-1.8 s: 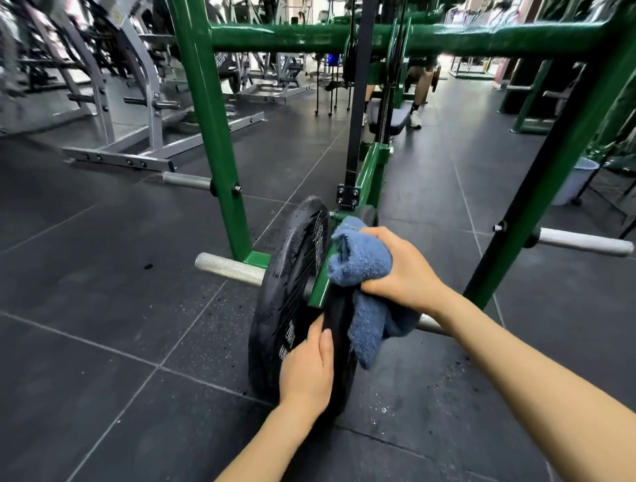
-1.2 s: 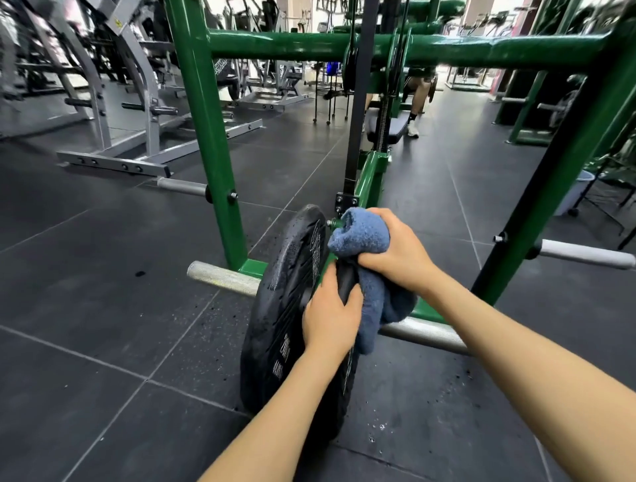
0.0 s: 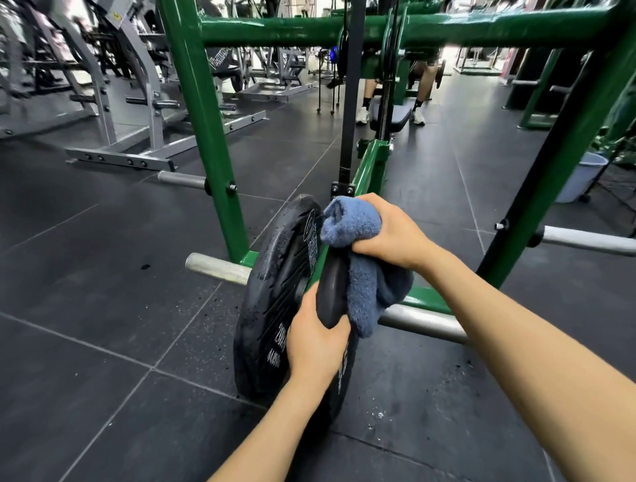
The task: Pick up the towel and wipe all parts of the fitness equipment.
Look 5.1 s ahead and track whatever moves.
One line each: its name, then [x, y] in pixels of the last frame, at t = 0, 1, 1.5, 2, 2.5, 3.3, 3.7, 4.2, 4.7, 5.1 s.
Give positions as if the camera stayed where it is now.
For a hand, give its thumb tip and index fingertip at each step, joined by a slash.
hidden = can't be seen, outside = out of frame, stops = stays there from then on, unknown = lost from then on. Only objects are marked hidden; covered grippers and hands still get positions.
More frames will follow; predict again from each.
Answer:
blue towel: [362, 253] [363, 240] [375, 228] [361, 314] [359, 329] [365, 297] [363, 327] [357, 328] [347, 360] [345, 379]
black 20 kg weight plate: [338, 313] [338, 312] [341, 317] [352, 326] [355, 326] [349, 335] [349, 325] [348, 325] [352, 320] [352, 320]
left hand: [347, 315]/[325, 278] [357, 269]/[332, 231] [356, 265]/[338, 231] [337, 306]/[337, 303] [330, 310]/[339, 324] [329, 282]/[346, 308] [321, 303]/[337, 307] [314, 298]/[332, 301] [317, 295]/[339, 309] [316, 297]/[326, 304]
right hand: [354, 247]/[345, 209] [354, 235]/[346, 202] [372, 206]/[378, 197] [357, 310]/[373, 277] [353, 317]/[366, 285] [360, 287]/[383, 253] [346, 343]/[371, 292] [348, 345]/[374, 293] [334, 374]/[347, 322] [337, 392]/[346, 343]

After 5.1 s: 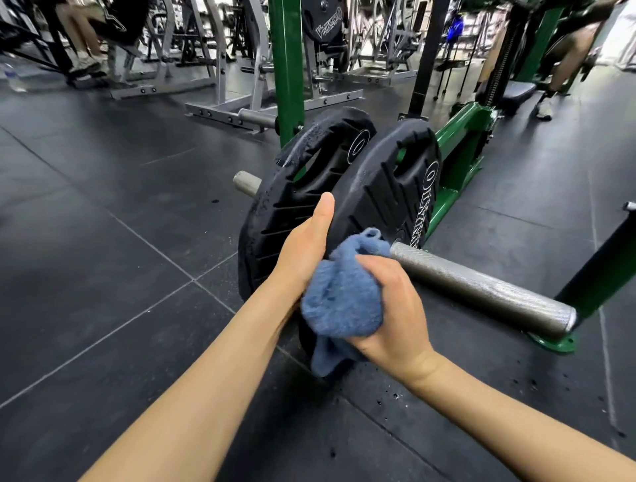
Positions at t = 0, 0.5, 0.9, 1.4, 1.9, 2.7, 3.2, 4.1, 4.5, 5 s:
blue towel: [343, 296] [341, 312] [379, 294] [388, 264] [380, 278] [365, 300] [367, 297] [386, 235] [402, 215] [391, 240]
left hand: [331, 189]/[348, 219] [332, 189]/[356, 220] [352, 220]/[355, 222] [329, 284]/[334, 270] [362, 212]/[346, 202] [333, 210]/[348, 237] [361, 212]/[342, 195] [366, 212]/[331, 180] [346, 247]/[323, 220] [364, 223]/[325, 193]
right hand: [330, 309]/[355, 255] [341, 322]/[350, 273] [369, 297]/[385, 255] [378, 257]/[408, 224] [371, 259]/[406, 237] [366, 294]/[373, 252] [363, 293]/[373, 252] [378, 237]/[409, 189] [394, 216]/[426, 174] [385, 241]/[409, 197]

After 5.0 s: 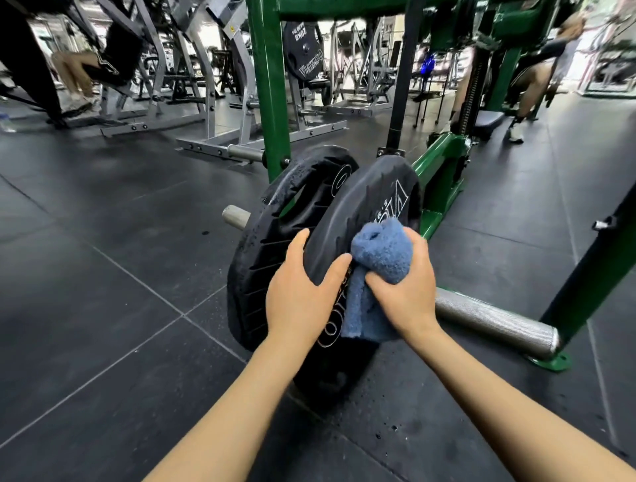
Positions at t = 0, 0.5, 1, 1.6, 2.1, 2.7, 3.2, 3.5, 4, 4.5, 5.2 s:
blue towel: [376, 270] [381, 270] [373, 304] [368, 306] [373, 291] [375, 291] [363, 269] [357, 298] [351, 322] [381, 264] [371, 282]
left hand: [348, 256]/[310, 228] [334, 302]/[312, 293] [336, 253]/[319, 239] [319, 327]/[294, 328] [331, 270]/[318, 262] [334, 243]/[325, 236] [307, 265]/[314, 256] [314, 300]/[310, 285] [323, 291]/[311, 274] [328, 282]/[318, 268] [318, 251]/[314, 233]
right hand: [369, 271]/[390, 228] [373, 268]/[396, 228] [366, 312]/[374, 266] [363, 298]/[382, 263] [367, 293]/[385, 253] [370, 289]/[382, 246] [364, 262]/[372, 232] [355, 293]/[352, 254] [352, 324]/[356, 281] [374, 260]/[405, 227] [360, 286]/[384, 247]

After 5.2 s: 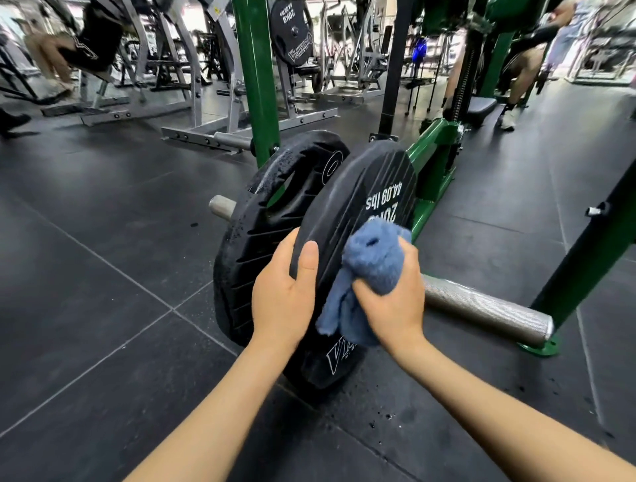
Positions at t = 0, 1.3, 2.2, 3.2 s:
blue towel: [364, 273] [369, 292] [346, 280] [383, 251]
left hand: [309, 242]/[305, 223] [304, 310]/[297, 278] [293, 242]/[311, 226] [317, 313]/[299, 294]
right hand: [353, 278]/[377, 237] [361, 292]/[378, 246] [327, 287]/[350, 251] [384, 226]/[406, 214]

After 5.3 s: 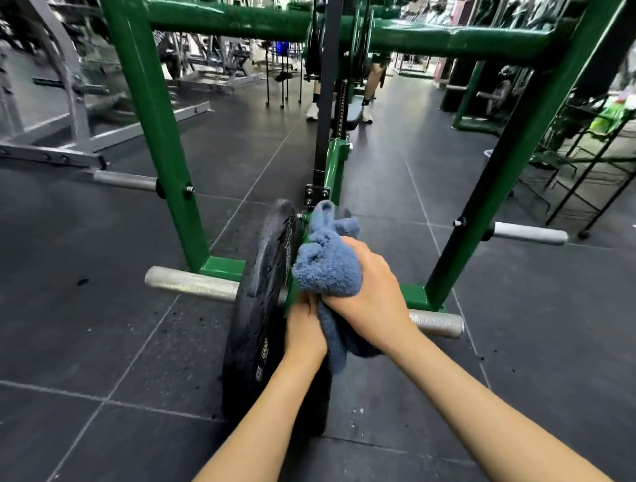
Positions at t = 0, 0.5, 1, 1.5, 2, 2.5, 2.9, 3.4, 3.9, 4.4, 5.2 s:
blue towel: [328, 273] [324, 232] [318, 233] [325, 219] [324, 232] [324, 255] [283, 212] [264, 213] [256, 265] [253, 244] [243, 288]
black 20 kg weight plate: hidden [322, 313] [324, 313] [322, 304] [336, 315] [326, 319] stops
black 20 kg weight plate: [263, 308] [263, 308] [263, 308] [263, 308] [263, 308] [248, 299] [260, 307] [255, 309] [253, 304] [260, 304] [250, 301]
right hand: [323, 284]/[323, 243] [312, 207]/[322, 194] [310, 207]/[317, 194] [312, 198]/[320, 189] [323, 210]/[346, 193] [331, 244]/[352, 235] [266, 214]/[309, 182] [247, 206]/[276, 197] [248, 269]/[259, 250] [241, 252]/[260, 227] [232, 306]/[256, 274]

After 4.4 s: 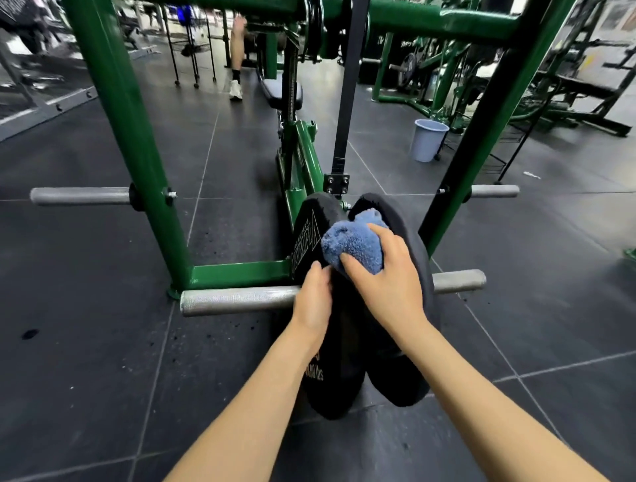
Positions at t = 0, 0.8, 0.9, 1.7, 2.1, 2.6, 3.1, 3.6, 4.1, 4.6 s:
blue towel: [354, 244] [355, 290] [356, 271] [352, 273] [354, 237] [349, 256] [352, 245] [344, 230] [353, 270] [364, 254]
black 20 kg weight plate: [330, 303] [326, 303] [326, 301] [332, 305] [347, 308] [335, 305] [341, 307] stops
left hand: [318, 264]/[350, 262] [342, 304]/[359, 299] [341, 315]/[357, 303] [326, 330]/[331, 340] [352, 283]/[333, 262] [354, 315]/[336, 283] [374, 329]/[331, 284] [374, 314]/[333, 269] [379, 320]/[335, 273] [381, 341]/[327, 286]
right hand: [344, 255]/[357, 226] [350, 311]/[365, 274] [350, 288]/[362, 253] [350, 300]/[355, 265] [352, 239]/[361, 213] [338, 278]/[350, 250] [342, 247]/[350, 222] [331, 226]/[343, 213] [346, 278]/[357, 246] [346, 242]/[351, 222]

